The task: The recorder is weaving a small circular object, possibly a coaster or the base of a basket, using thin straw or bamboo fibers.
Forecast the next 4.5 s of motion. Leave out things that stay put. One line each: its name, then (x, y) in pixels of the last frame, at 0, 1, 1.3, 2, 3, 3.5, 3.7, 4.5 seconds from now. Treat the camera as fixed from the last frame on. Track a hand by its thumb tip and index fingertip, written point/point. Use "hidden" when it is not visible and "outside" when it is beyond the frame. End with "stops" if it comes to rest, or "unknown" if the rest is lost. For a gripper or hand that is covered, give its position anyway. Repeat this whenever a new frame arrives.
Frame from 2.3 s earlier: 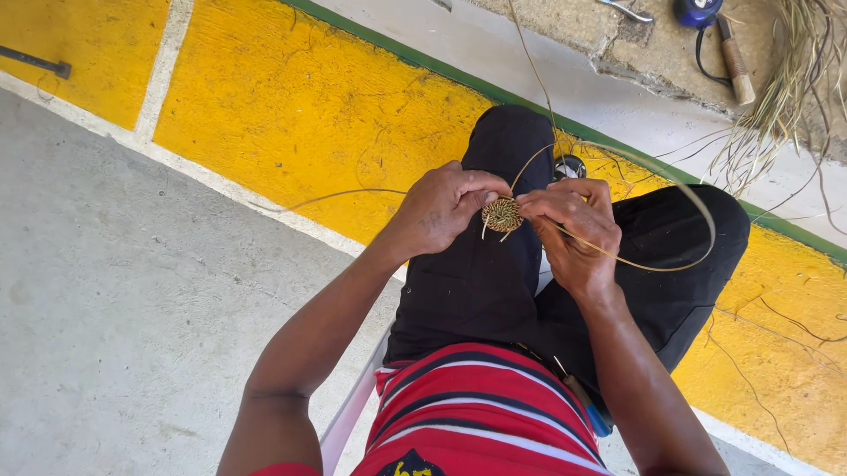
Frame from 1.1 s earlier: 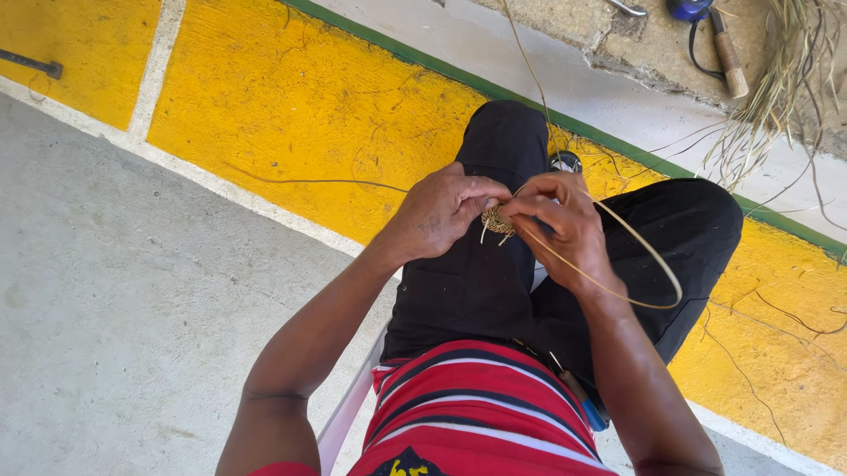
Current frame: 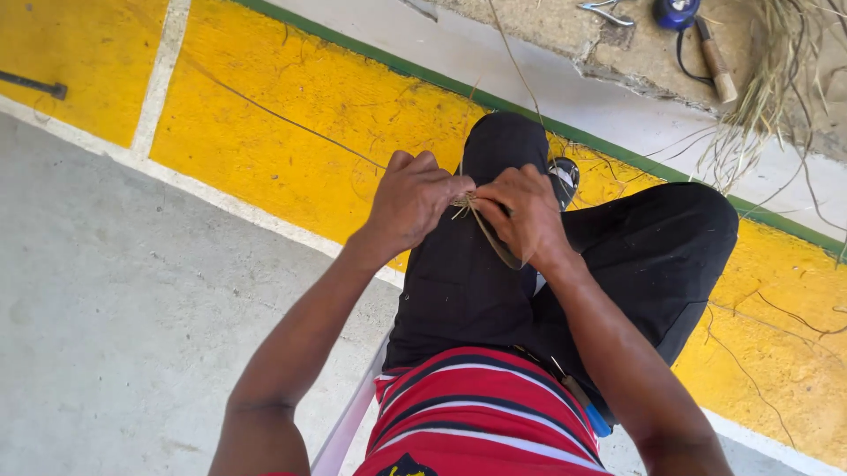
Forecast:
small round woven straw disc: (467, 201) (478, 210) (480, 207) (476, 205) (498, 226) stops
long thin straw weaving strand: (513, 264) (531, 281) (519, 286) hidden (690, 206) (707, 200) (709, 201) (709, 208)
left hand: (458, 198)/(471, 189) (467, 209)/(484, 198) (469, 216)/(489, 206) (461, 199)/(475, 194) (486, 210)/(502, 203) stops
right hand: (477, 205)/(479, 194) (509, 214)/(497, 204) (483, 184)/(478, 155) unknown

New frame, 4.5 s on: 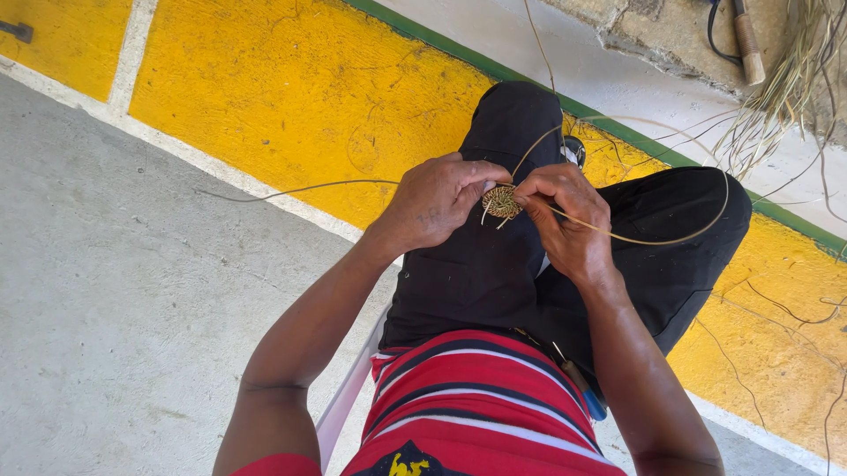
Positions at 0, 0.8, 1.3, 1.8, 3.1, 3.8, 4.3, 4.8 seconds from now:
small round woven straw disc: (502, 201) (525, 210) (466, 179) (474, 187) (489, 196) (471, 179) stops
long thin straw weaving strand: (727, 192) (626, 296) (523, 241) (533, 229) hidden (571, 109) (627, 126) (611, 115)
left hand: (492, 187)/(506, 180) (505, 188)/(523, 179) (457, 175)/(479, 162) (464, 181)/(471, 174) (471, 199)/(491, 190) (460, 171)/(474, 162) stops
right hand: (516, 198)/(522, 191) (521, 195)/(515, 182) (486, 182)/(490, 171) (486, 180)/(492, 165) unknown

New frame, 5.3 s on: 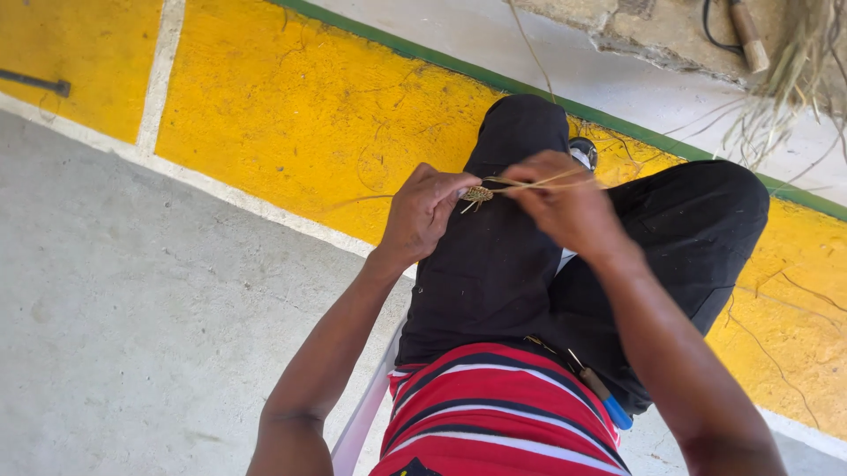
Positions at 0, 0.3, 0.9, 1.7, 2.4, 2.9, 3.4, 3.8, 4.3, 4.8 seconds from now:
long thin straw weaving strand: (576, 173) (603, 240) (548, 297) (503, 100) (492, 122) (565, 124) (643, 201) (647, 196) (631, 216) (543, 312)
left hand: (461, 190)/(475, 177) (467, 196)/(471, 181) (474, 203)/(469, 190) (472, 201)/(481, 193) (478, 206)/(495, 196) (465, 190)/(471, 183) (462, 183)/(478, 173) (463, 188)/(480, 175) (468, 195)/(483, 180) (468, 203)/(487, 192)
right hand: (508, 203)/(506, 185) (484, 202)/(488, 192) (488, 166)/(487, 168) (501, 169)/(495, 162) (512, 17)/(497, 41) (683, 29)/(696, 27) (496, 206)/(499, 198) (488, 199)/(490, 191) (484, 205)/(483, 192) (479, 186)/(474, 187)

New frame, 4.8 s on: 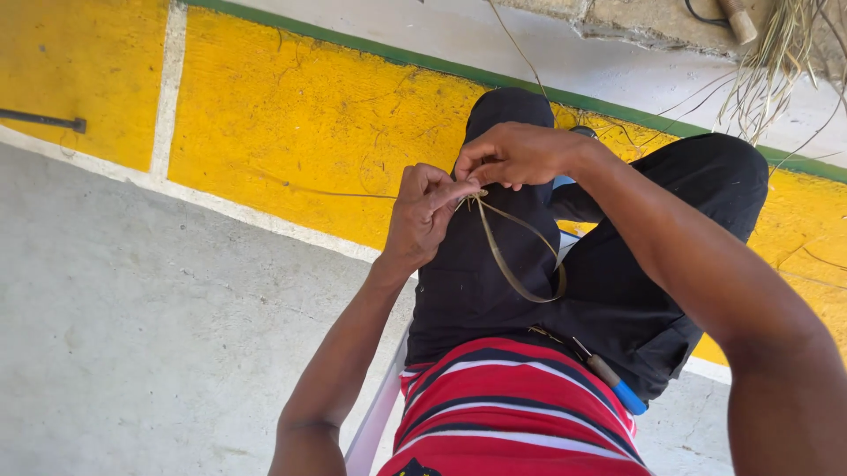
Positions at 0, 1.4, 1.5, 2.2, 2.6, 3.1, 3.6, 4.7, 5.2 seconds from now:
small round woven straw disc: (475, 193) (471, 195) (469, 193) (467, 196) (469, 195) (469, 195) (471, 194) (468, 197) (494, 210)
long thin straw weaving strand: (545, 299) (494, 122) (515, 111) (635, 170) (641, 163) (644, 163) (644, 191) (638, 171) (603, 296)
left hand: (460, 199)/(477, 186) (455, 187)/(456, 182) (452, 183)/(455, 180) (462, 186)/(475, 179) (461, 183)/(476, 176) (461, 184)/(476, 174) (462, 187)/(477, 175) (459, 194)/(478, 174) (472, 198)/(482, 184)
right hand: (469, 181)/(465, 183) outside outside (486, 203)/(488, 197) (488, 201)/(490, 195) (490, 200)/(491, 193) (484, 196)/(486, 187) (484, 198)/(481, 187) (514, 182)/(504, 169)

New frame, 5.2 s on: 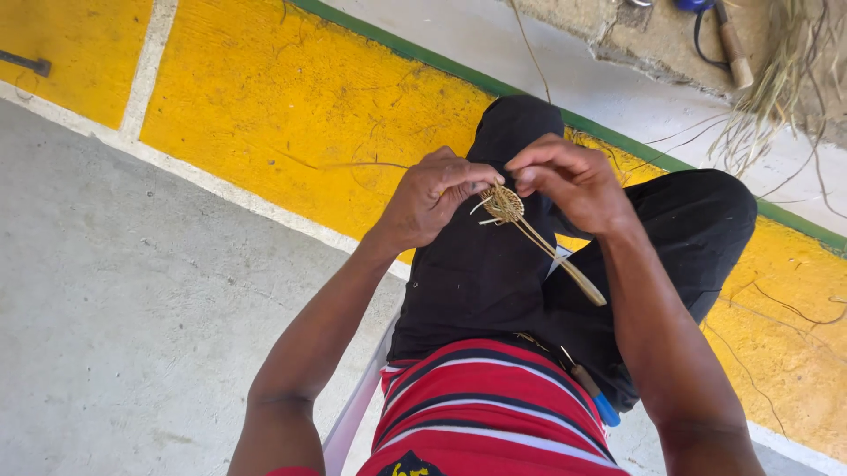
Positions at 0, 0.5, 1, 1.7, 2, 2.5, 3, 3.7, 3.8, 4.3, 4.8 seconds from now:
small round woven straw disc: (503, 204) (514, 225) (506, 221) (469, 175) (463, 192) (466, 205) (466, 205) (481, 215) stops
long thin straw weaving strand: (596, 299) (593, 318) (589, 311) (575, 244) (582, 235) (608, 237) (592, 271) (526, 340) (554, 327) (508, 333) (544, 334)
left hand: (482, 189)/(495, 176) (496, 204)/(511, 187) (494, 204)/(511, 184) (455, 166)/(475, 151) (455, 181)/(469, 167) (461, 204)/(471, 182) (463, 208)/(471, 189) (469, 216)/(467, 203) (467, 227)/(472, 215) (469, 220)/(467, 213) (468, 227)/(473, 218)
right hand: (523, 179)/(516, 166) (507, 204)/(503, 195) (515, 204)/(505, 196) (510, 198)/(512, 169) (474, 203)/(480, 177) (477, 205)/(478, 194) (479, 207)/(478, 196) (482, 209)/(489, 205) (492, 193)/(490, 189) (487, 218)/(484, 215) (498, 169)/(502, 172)

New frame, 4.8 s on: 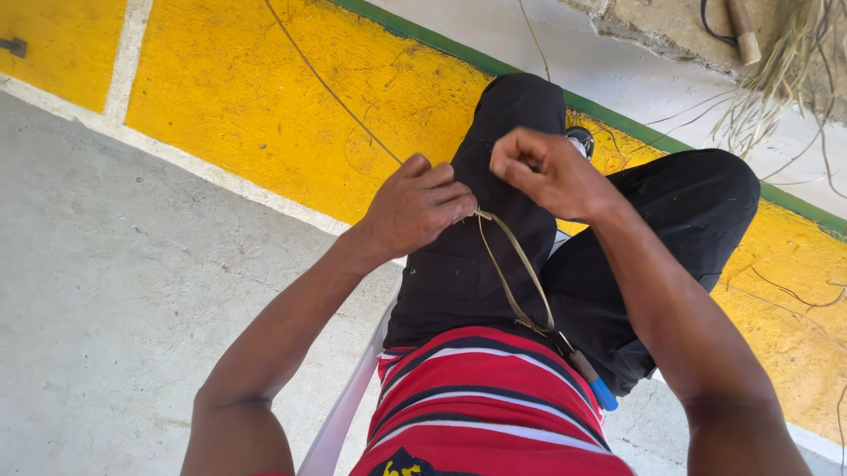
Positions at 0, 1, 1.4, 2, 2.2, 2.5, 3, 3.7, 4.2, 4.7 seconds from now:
small round woven straw disc: (482, 213) (480, 215) (458, 182) (458, 185) (457, 182) (463, 181) (471, 182) (485, 198) (496, 198) (473, 194)
long thin straw weaving strand: (543, 328) (545, 316) (483, 220) (503, 215) (502, 209) (509, 208) (517, 211) (488, 142) (470, 169) hidden
left hand: (467, 219)/(472, 209) (468, 217)/(472, 207) (454, 194)/(450, 186) (442, 171)/(460, 170) (447, 177)/(449, 178) (456, 178)/(458, 175) (465, 185)/(470, 173) (472, 199)/(489, 185) (478, 211)/(499, 197) (460, 187)/(465, 179)
right hand: (498, 160)/(502, 163) (482, 192)/(482, 190) (501, 48)/(505, 57) (478, 187)/(488, 159) (481, 181)/(495, 149) (485, 184)/(506, 151) (486, 180)/(493, 143) (491, 163)/(485, 153) outside unknown

